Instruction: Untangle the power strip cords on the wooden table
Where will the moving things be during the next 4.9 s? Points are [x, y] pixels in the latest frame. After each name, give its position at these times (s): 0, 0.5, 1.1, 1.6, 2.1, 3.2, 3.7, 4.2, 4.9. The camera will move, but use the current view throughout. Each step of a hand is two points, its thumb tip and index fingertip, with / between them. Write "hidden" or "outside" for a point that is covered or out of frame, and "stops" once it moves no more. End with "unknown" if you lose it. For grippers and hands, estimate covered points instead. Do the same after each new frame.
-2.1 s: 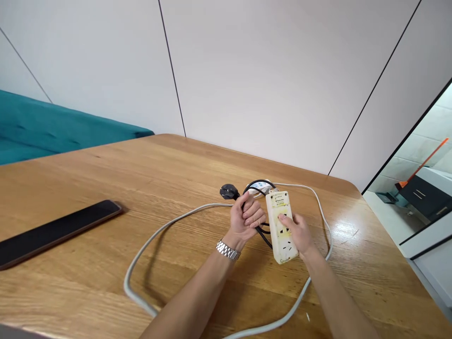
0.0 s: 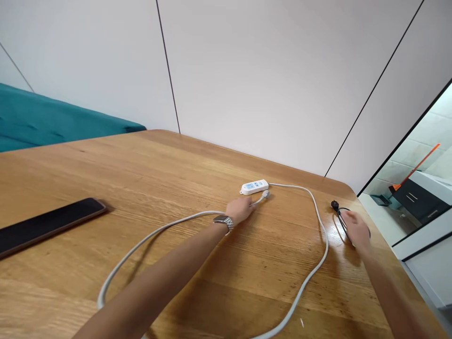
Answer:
cream power strip with black cord: [351, 226] [361, 235] stops
left hand: [260, 205]/[252, 208] [235, 104]/[237, 111] [214, 162]/[220, 160] [236, 176]/[248, 183] [188, 138]/[196, 146] [225, 186]/[205, 209] [219, 202]/[192, 219] [219, 187]/[197, 206] [131, 156]/[136, 188]

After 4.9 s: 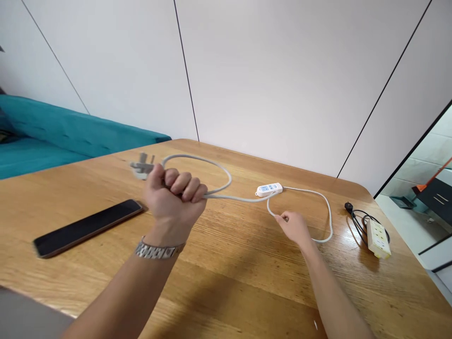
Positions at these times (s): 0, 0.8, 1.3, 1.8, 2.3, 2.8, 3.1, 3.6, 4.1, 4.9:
white power strip with grey cord: [269, 190] [268, 190] [270, 189] [270, 190] [270, 189] [268, 189] [267, 189] [268, 190] [267, 190] [295, 205]
left hand: [162, 163]/[166, 190] [243, 195]/[230, 210] [236, 204]/[229, 221] [280, 269]/[264, 281] [272, 210]/[266, 234] [257, 208]/[269, 224] [240, 199]/[248, 212] [226, 197]/[224, 199] [190, 180]/[190, 187] [258, 192]/[251, 201]
right hand: [276, 217]/[281, 224] [287, 204]/[294, 221] [301, 196]/[309, 212] [307, 196]/[313, 212] [287, 200]/[287, 215] [278, 205]/[273, 215] [251, 232]/[257, 244] [250, 266]/[254, 276] [262, 269]/[273, 285] [247, 237]/[249, 245]

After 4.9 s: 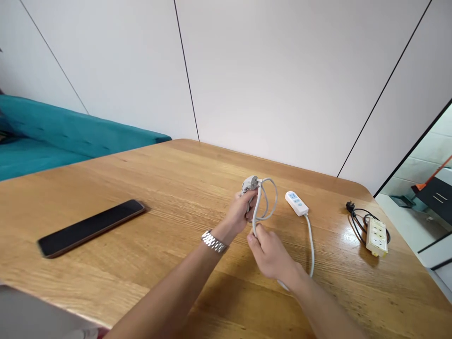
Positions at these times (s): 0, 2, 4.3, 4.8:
white power strip with grey cord: [297, 203] [339, 290] [266, 226] [270, 220]
left hand: [260, 191]/[254, 200] [275, 184]/[270, 196] [260, 206]/[255, 215] [261, 202]/[257, 199]
right hand: [250, 235]/[252, 243] [265, 216]/[266, 197] [279, 241]/[273, 239] [289, 237]/[279, 231]

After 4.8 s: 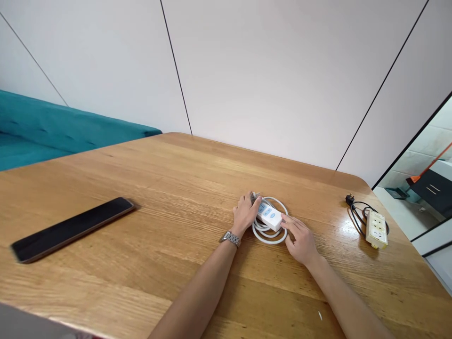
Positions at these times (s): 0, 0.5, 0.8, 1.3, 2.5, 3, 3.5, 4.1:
white power strip with grey cord: [269, 216] [268, 218] [264, 220] [289, 203] [329, 182] [333, 185] stops
left hand: [259, 197]/[255, 194] [256, 197]/[255, 193] [254, 209]/[257, 199] [273, 226]/[273, 209] unknown
right hand: [289, 232]/[278, 226] [289, 233]/[281, 223] [267, 250]/[262, 234] [291, 223]/[283, 218] [324, 199]/[329, 187] [299, 217]/[300, 209] [324, 207]/[325, 202] [340, 196]/[360, 195]

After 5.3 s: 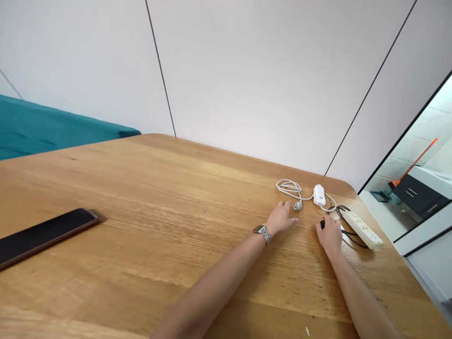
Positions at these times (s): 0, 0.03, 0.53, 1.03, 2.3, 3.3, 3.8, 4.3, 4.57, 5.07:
cream power strip with black cord: [362, 229] [360, 228] [355, 230] [364, 245] [344, 246] [355, 252] [363, 269] [364, 268] [364, 268] [355, 267]
white power strip with grey cord: [319, 195] [319, 195] [327, 193] [379, 200] [317, 197] [327, 203] stops
left hand: [297, 222]/[292, 204] [299, 220]/[293, 202] [304, 213]/[308, 211] [329, 189]/[318, 186] unknown
right hand: [321, 223]/[321, 218] [319, 223]/[319, 218] [318, 218]/[318, 215] [386, 194]/[376, 197] [287, 233]/[280, 234] [305, 231]/[310, 240] [309, 226]/[309, 228] [317, 225]/[319, 225] [321, 228]/[322, 228] [312, 224]/[307, 230]

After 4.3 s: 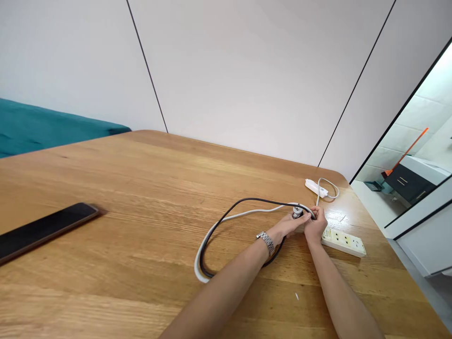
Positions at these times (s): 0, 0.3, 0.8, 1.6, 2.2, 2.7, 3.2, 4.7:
cream power strip with black cord: [343, 242] [343, 242] [336, 242] [339, 244] [330, 247] [328, 247] [328, 254] [285, 222]
left hand: [311, 215]/[307, 219] [321, 220]/[314, 222] [294, 199]/[302, 204] [242, 193]/[242, 197] [232, 173]/[249, 179] [269, 215]/[266, 215] [296, 229]/[294, 223] [295, 253]/[296, 220]
right hand: [306, 210]/[309, 211] [310, 213]/[311, 213] [302, 210]/[298, 215] [317, 201]/[317, 207] [270, 227]/[265, 224] [283, 212]/[280, 207] [289, 202]/[281, 206] [292, 235]/[296, 221]

